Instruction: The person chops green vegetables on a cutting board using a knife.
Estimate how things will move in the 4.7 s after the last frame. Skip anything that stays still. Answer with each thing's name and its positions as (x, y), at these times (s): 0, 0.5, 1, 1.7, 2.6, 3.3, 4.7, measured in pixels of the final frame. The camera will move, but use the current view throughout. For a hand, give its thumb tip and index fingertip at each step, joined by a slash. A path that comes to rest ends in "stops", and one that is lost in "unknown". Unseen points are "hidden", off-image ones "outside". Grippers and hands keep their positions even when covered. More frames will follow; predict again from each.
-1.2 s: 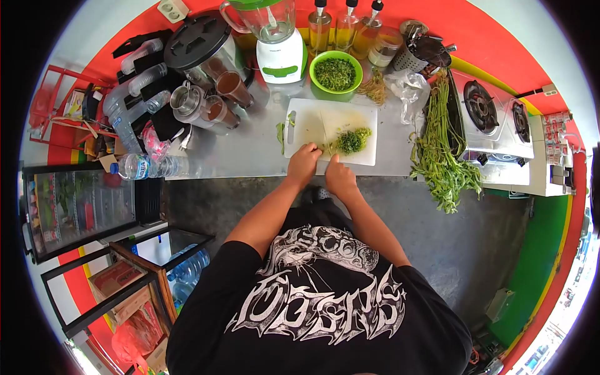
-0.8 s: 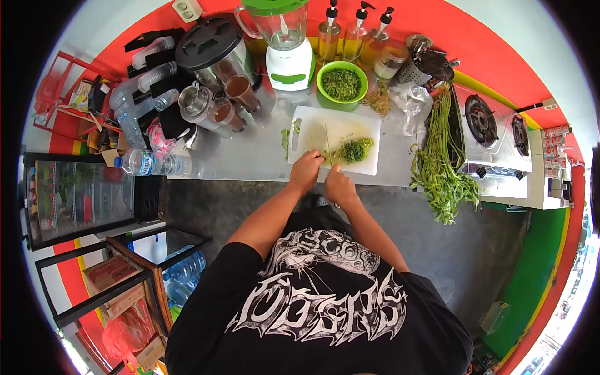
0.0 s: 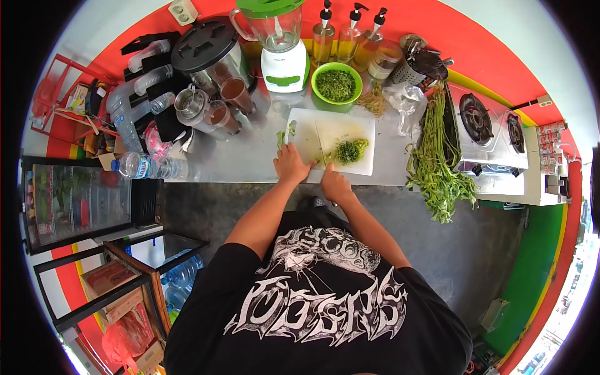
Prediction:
left hand: (313, 163)/(293, 149) (317, 165)/(314, 166) (311, 171)/(315, 168) (312, 167)/(312, 167) (312, 166)/(313, 165) (319, 160)/(322, 158) (313, 161)/(317, 158)

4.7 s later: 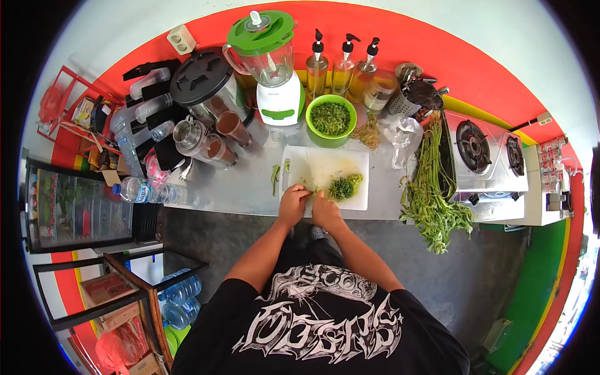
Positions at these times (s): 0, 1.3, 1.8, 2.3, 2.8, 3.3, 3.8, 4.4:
kitchen knife: (311, 175) (311, 178) (305, 177) (333, 181) (336, 183) (326, 181) (317, 180) (315, 181)
loose green leafy sprigs: (275, 176) (275, 176) (275, 176) (285, 169) (292, 193) (307, 208) (311, 194) (311, 193)
left hand: (306, 196)/(310, 193) (307, 195)/(307, 195) (291, 190)/(290, 192) (281, 172)/(287, 164) (288, 177)/(288, 173) (309, 192)/(312, 191) (310, 191)/(314, 190) (311, 196)/(311, 189)
right hand: (317, 209)/(321, 201) (314, 211)/(319, 205) (309, 207)/(314, 200) (331, 210)/(338, 206) (335, 212)/(342, 204) (326, 211)/(332, 205) (321, 215)/(327, 207) (321, 216)/(325, 206)

